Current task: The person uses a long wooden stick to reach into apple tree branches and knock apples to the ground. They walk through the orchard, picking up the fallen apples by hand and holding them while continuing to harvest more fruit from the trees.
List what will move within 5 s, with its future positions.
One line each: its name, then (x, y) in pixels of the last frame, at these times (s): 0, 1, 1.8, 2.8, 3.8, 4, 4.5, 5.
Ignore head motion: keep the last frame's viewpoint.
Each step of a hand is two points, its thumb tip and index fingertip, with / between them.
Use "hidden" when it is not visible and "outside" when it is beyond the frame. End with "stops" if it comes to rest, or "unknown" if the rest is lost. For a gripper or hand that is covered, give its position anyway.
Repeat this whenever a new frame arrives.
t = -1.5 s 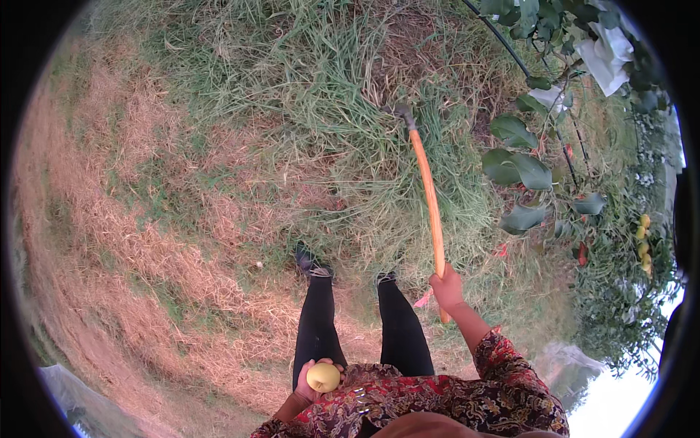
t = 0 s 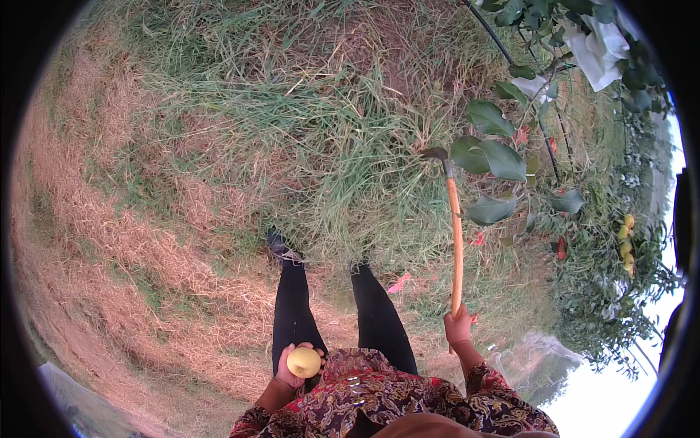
sickle with long wooden handle: (457, 232) (492, 228) (434, 108) (423, 181) (455, 318) (456, 337) (446, 335) (451, 338)
yellow apple: (304, 362) (293, 364) (295, 364) (289, 365) hidden hidden hidden hidden
left hand: (288, 343)/(308, 347) (279, 345)/(299, 350) (282, 344)/(301, 350) (275, 345)/(295, 349) (336, 290)/(354, 294) (354, 290)/(371, 295) (362, 296)/(377, 304) (366, 301)/(380, 310)
right hand: (450, 314)/(456, 311) (468, 247)/(472, 249) (430, 181)/(440, 177) (389, 218)/(394, 222) (423, 366)/(425, 360) (408, 377)/(407, 373) (394, 375)/(394, 369) (395, 376)/(397, 369)

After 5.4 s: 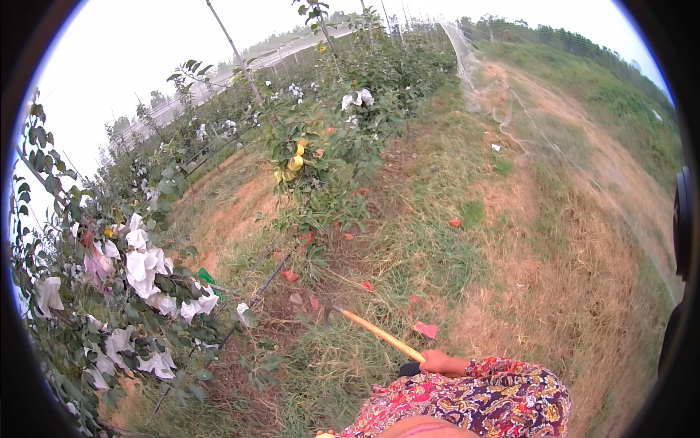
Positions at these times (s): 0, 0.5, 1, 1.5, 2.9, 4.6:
sickle with long wooden handle: (383, 334) (391, 332) (381, 327) (393, 314) (381, 327) (379, 348)
yellow apple: (325, 435) outside outside outside (374, 436) outside
left hand: (312, 415)/(325, 407) (317, 424)/(330, 415) (324, 430)/(336, 420) (346, 436)/(355, 423) (354, 434)/(361, 419) outside/(405, 436)
right hand: (420, 367)/(423, 362) (427, 365)/(430, 360) (417, 359)/(421, 357) (430, 341)/(433, 339) (420, 340)/(422, 336) (419, 337)/(422, 331)

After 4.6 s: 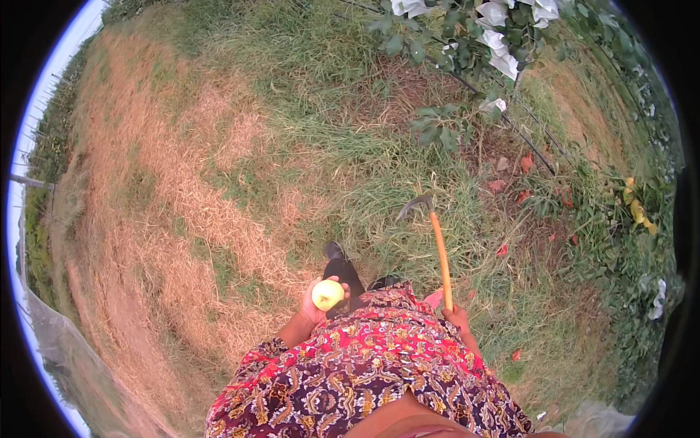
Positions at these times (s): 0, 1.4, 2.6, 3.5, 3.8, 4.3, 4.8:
sickle with long wooden handle: (444, 263) (274, 193) (380, 89) (353, 99) (305, 88) (298, 133) (332, 89)
yellow apple: (327, 295) (250, 318) (228, 198) (231, 209) (231, 212) (225, 197) (238, 192)
left hand: (317, 277)/(336, 278) (239, 316)/(238, 307) (219, 192)/(233, 186) (232, 203)/(239, 200) (232, 206)/(239, 204) (227, 191)/(233, 188) (239, 187)/(246, 185)
right hand: (442, 310)/(446, 313) (319, 218)/(331, 215) (373, 102)/(374, 104) (338, 125)/(341, 126) (295, 98)/(297, 100) (288, 156)/(299, 157) (325, 111)/(334, 109)

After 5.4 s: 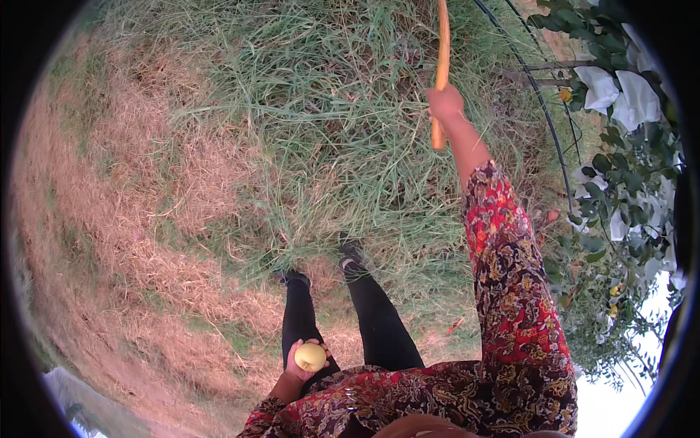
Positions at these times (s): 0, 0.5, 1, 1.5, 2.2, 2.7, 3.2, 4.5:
sickle with long wooden handle: (444, 55) (448, 208) (340, 168) (391, 76) (508, 193) (409, 240) (464, 122) (476, 241)
right hand: (428, 91)/(436, 95) (445, 279)/(454, 273) (322, 229)/(334, 224) (422, 151)/(433, 144) (471, 249)/(477, 250) (409, 314)/(418, 307) (463, 187)/(473, 181) (469, 313)/(474, 309)

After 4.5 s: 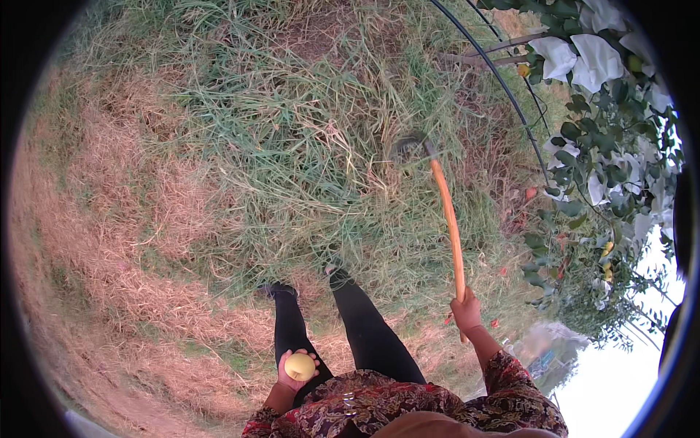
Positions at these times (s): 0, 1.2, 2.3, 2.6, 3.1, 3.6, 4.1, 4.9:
sickle with long wooden handle: (453, 227) (313, 201) (445, 313) (316, 222) (148, 290) (74, 283) (73, 343) (77, 392)
yellow apple: (300, 367) (305, 371) (260, 422) outside (218, 437) outside outside outside
left hand: (287, 349)/(303, 352) (289, 357)/(304, 356) (239, 416)/(248, 412) outside/(236, 433) outside/(204, 430) outside/(154, 436) outside outside
right hand: (457, 299)/(461, 294) (291, 249)/(301, 249) (449, 356)/(455, 347) (352, 292)/(362, 281) (192, 316)/(198, 310) (87, 295)/(86, 285) (87, 354)/(86, 351) (86, 392)/(85, 389)

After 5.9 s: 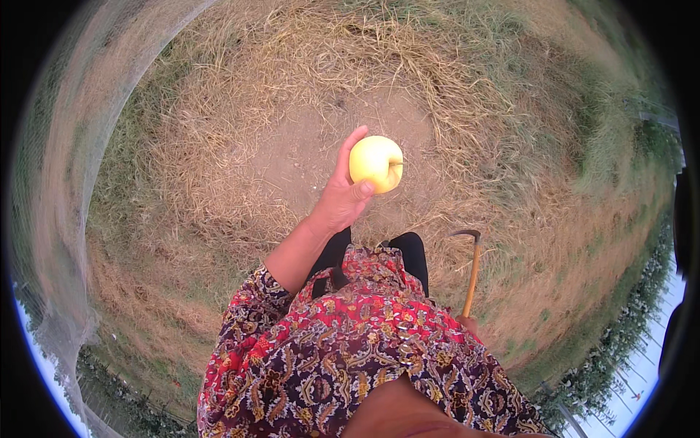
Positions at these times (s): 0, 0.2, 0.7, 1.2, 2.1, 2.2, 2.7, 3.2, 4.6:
sickle with long wooden handle: (474, 279) (469, 284) (485, 243) (520, 213) (531, 147) (528, 149) (570, 115) (586, 81) (563, 20)
yellow apple: (376, 164) (391, 130) (439, 85) (502, 61) outside outside outside outside hidden
left hand: (375, 181)/(365, 130) (401, 155)/(377, 100) (441, 85)/(433, 76) (505, 49)/(491, 57) outside outside outside unknown
right hand: (457, 320)/(458, 321) (446, 316)/(446, 319) (465, 276)/(463, 277) (508, 235)/(506, 239) (516, 163)/(515, 165) (515, 159)/(512, 162) (565, 119)/(564, 122) (581, 82)/(580, 86) (558, 16)/(559, 19)

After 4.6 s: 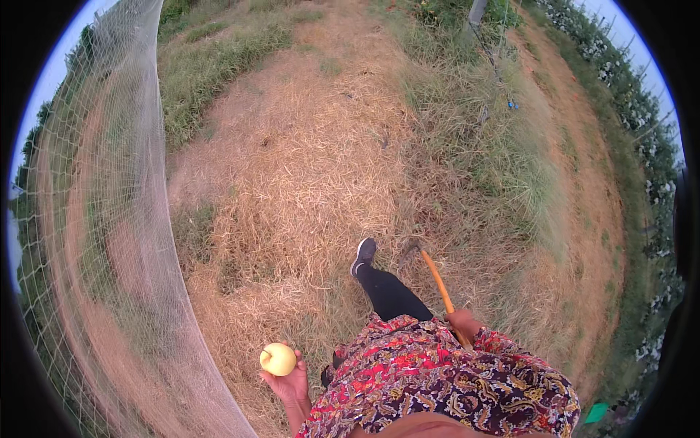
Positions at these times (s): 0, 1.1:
sickle with long wooden handle: (442, 287) (431, 198)
yellow apple: (278, 359) (288, 122)
left hand: (261, 372)/(270, 347) (273, 116)/(291, 118)
right hand: (444, 317)/(450, 323) (430, 230)/(435, 235)

